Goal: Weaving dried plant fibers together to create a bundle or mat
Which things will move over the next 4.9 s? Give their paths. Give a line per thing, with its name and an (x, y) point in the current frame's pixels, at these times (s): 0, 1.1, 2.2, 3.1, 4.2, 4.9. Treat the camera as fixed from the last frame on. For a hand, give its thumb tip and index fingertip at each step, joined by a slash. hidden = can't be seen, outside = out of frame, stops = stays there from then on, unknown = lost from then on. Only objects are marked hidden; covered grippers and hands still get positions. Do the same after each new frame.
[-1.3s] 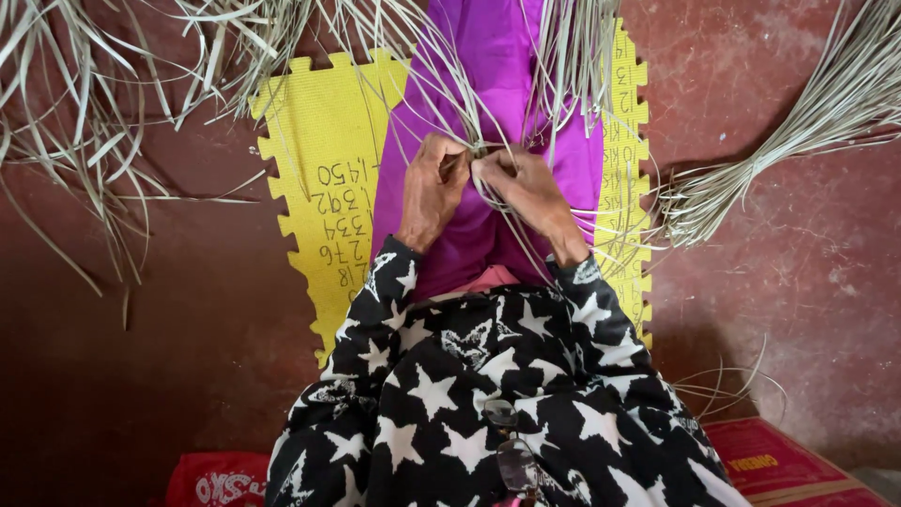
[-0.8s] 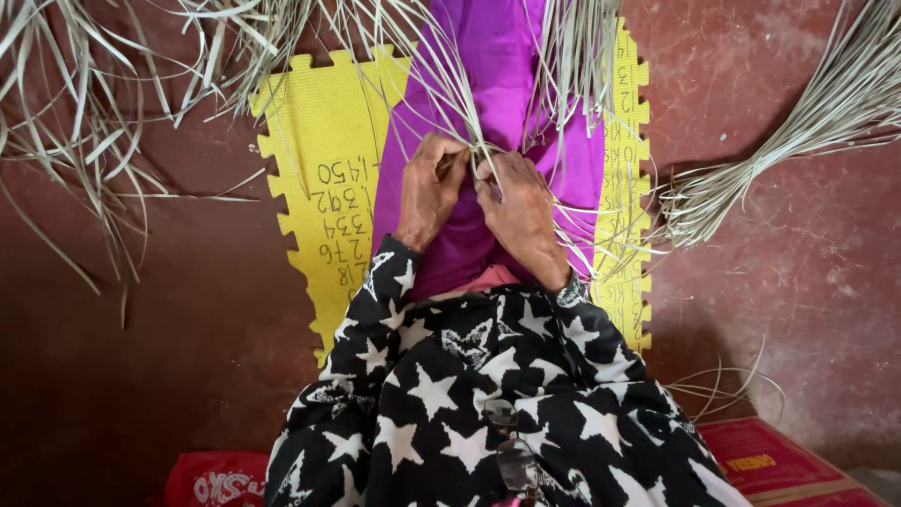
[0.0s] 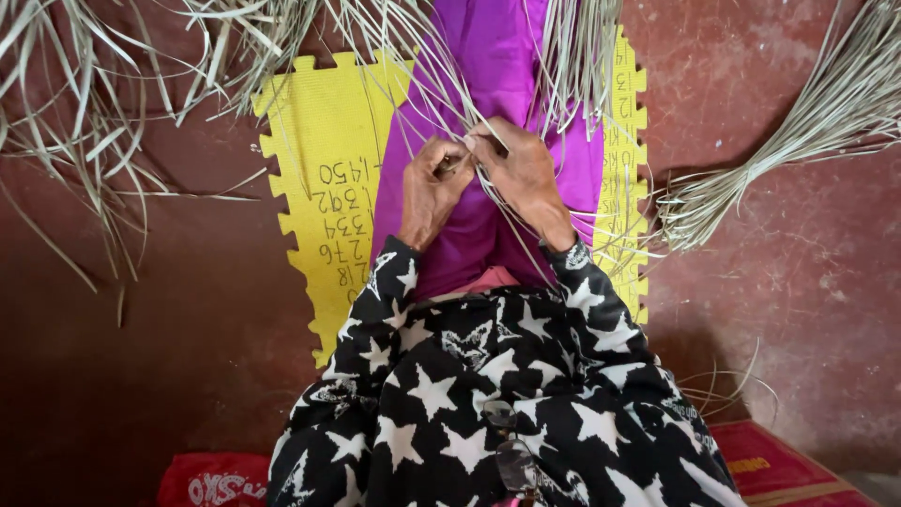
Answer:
right hand: (470, 144)/(465, 140) (454, 137)/(454, 137) (484, 173)/(479, 166) (469, 174)/(477, 169) (487, 156)/(496, 149) (486, 188)/(492, 191)

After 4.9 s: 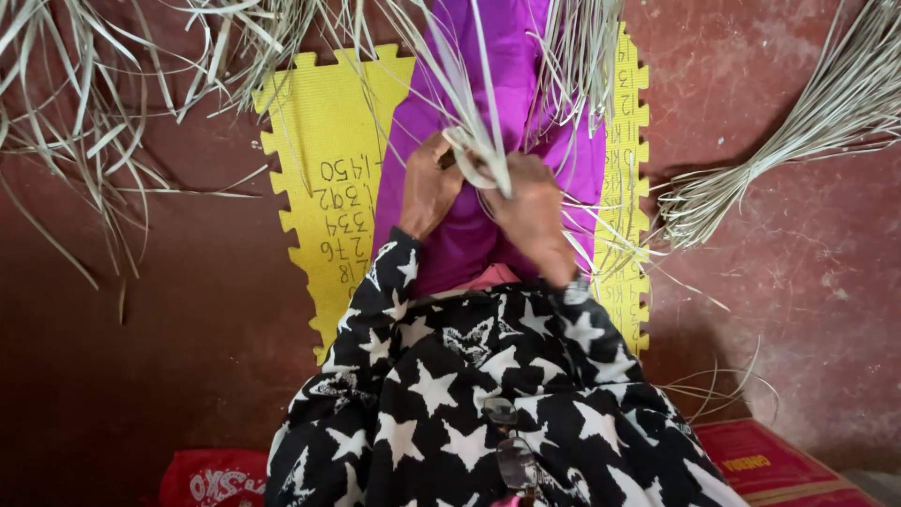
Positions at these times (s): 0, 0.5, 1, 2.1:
small bunch of partly woven dried fibers: (470, 146) (475, 153) (474, 150) (482, 162)
left hand: (475, 160)/(469, 154) (479, 162)/(467, 160) (480, 157)/(474, 155) (360, 8)/outside
right hand: (487, 184)/(494, 187) (498, 222)/(491, 191) (474, 198)/(487, 194) (475, 177)/(489, 176)

